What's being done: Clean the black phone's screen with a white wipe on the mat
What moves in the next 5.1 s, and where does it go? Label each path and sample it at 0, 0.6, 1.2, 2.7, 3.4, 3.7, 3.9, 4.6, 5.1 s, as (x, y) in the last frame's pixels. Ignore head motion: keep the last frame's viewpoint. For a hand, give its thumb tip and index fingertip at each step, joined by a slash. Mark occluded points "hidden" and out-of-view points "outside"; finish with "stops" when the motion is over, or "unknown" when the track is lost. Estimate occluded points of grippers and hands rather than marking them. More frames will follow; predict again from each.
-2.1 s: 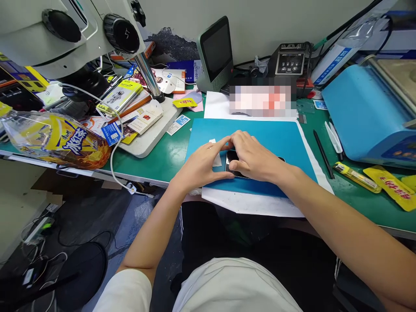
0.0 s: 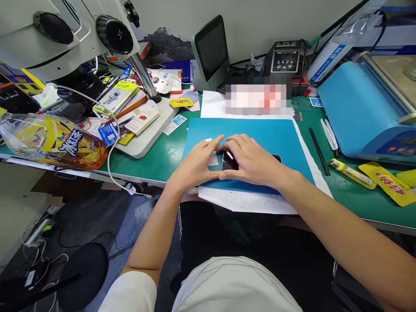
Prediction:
white wipe: (211, 155) (211, 155) (211, 155) (225, 164) (256, 171) (268, 167) (259, 171) stops
clear glass screen protector: (250, 163) (251, 163) (256, 143) (251, 141) stops
left hand: (230, 173)/(228, 135) (232, 173)/(237, 136) (232, 136)/(230, 142) (237, 178)/(238, 160) (284, 202)/(271, 167) (303, 205)/(281, 164) (289, 200)/(275, 167) (283, 189)/(277, 170) (280, 188)/(276, 170)
right hand: (216, 175)/(219, 152) (228, 168)/(222, 148) (324, 135)/(290, 135) (291, 162)/(279, 146) (319, 164)/(282, 145) (320, 163)/(283, 145) (297, 161)/(281, 147) (285, 164)/(276, 149) (289, 162)/(278, 148)

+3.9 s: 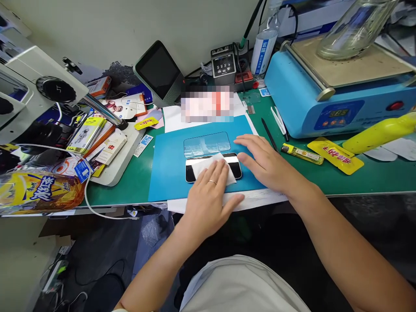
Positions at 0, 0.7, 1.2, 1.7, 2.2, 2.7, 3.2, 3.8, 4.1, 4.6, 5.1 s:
white wipe: (214, 171) (212, 169) (213, 170) (208, 172) (211, 169) (216, 175) (211, 176) (185, 174) (186, 185) (183, 181) (204, 166)
left hand: (244, 191)/(231, 163) (236, 183)/(232, 166) (234, 182)/(232, 166) (231, 185)/(228, 165) (238, 184)/(227, 161) (244, 198)/(234, 169) (229, 192)/(228, 169) (208, 189)/(197, 165) (206, 203)/(197, 178) (205, 198)/(195, 175) (235, 179)/(220, 158)
right hand: (239, 154)/(232, 143) (235, 159)/(229, 146) (236, 157)/(230, 145) (236, 156)/(230, 144) (237, 157)/(230, 143) (245, 157)/(233, 134) (245, 154)/(233, 133) (242, 155)/(231, 138) stops

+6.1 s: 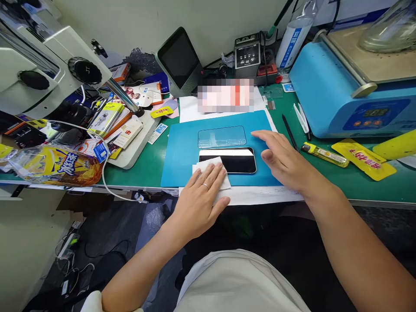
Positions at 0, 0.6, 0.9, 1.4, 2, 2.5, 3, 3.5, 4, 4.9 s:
white wipe: (212, 173) (205, 173) (207, 173) (206, 174) (206, 174) (206, 173) (212, 175) (224, 178) (212, 178) (214, 177)
left hand: (227, 196)/(225, 170) (218, 193)/(220, 171) (220, 194)/(223, 171) (218, 195)/(221, 172) (219, 194)/(223, 172) (215, 193)/(222, 172) (215, 171)/(215, 170) (229, 169)/(228, 173) (217, 168)/(216, 173) (218, 166)/(218, 171)

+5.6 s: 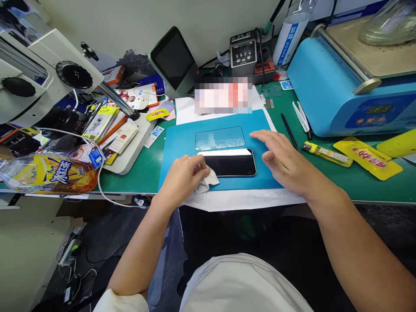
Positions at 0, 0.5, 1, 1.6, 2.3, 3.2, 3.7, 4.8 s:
white wipe: (206, 179) (210, 169) (198, 172) (202, 169) (233, 162) (224, 163) (229, 167) (194, 174)
left hand: (208, 168)/(204, 174) (214, 165)/(206, 155) (202, 168)/(191, 147) (210, 167)/(196, 142) (239, 161)/(223, 131) (232, 163)/(220, 134) (236, 169)/(224, 142) (199, 169)/(186, 143)
right hand: (263, 154)/(248, 134) (261, 154)/(246, 135) (261, 153)/(247, 134) (240, 174)/(241, 142) (240, 178)/(243, 143) (241, 180)/(243, 141) (241, 182)/(244, 138) (240, 181)/(243, 136)

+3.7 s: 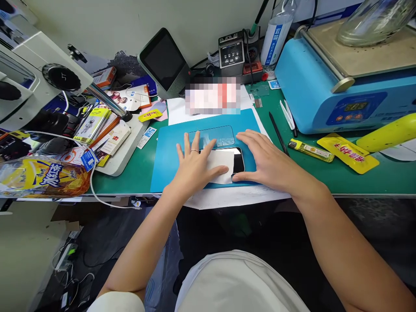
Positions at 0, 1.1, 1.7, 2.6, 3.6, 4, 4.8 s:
white wipe: (220, 166) (186, 173) (208, 152) (234, 155) (207, 161) (211, 161) (213, 161)
left hand: (226, 167)/(215, 141) (191, 168)/(178, 143) (215, 149)/(203, 121) (240, 153)/(231, 124) (214, 168)/(214, 157) (218, 167)/(219, 154) (218, 165)/(221, 153)

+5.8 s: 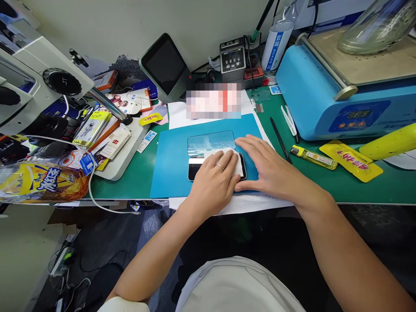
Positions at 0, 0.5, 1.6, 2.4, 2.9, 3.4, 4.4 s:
white wipe: (229, 164) (226, 176) (158, 155) (156, 158) stops
clear glass screen protector: (211, 142) (211, 142) (211, 142) (204, 137) (204, 171) (211, 183) (211, 166)
left hand: (239, 175)/(237, 156) (239, 192)/(238, 169) (174, 164)/(177, 156) (173, 167)/(174, 153) (194, 183)/(193, 145) (199, 194)/(201, 167) (197, 177)/(196, 149)
right hand: (231, 186)/(233, 142) (233, 185)/(233, 141) (222, 148)/(219, 126) (215, 131)/(222, 133) (243, 165)/(236, 164) (235, 216)/(227, 179) (229, 174)/(223, 159)

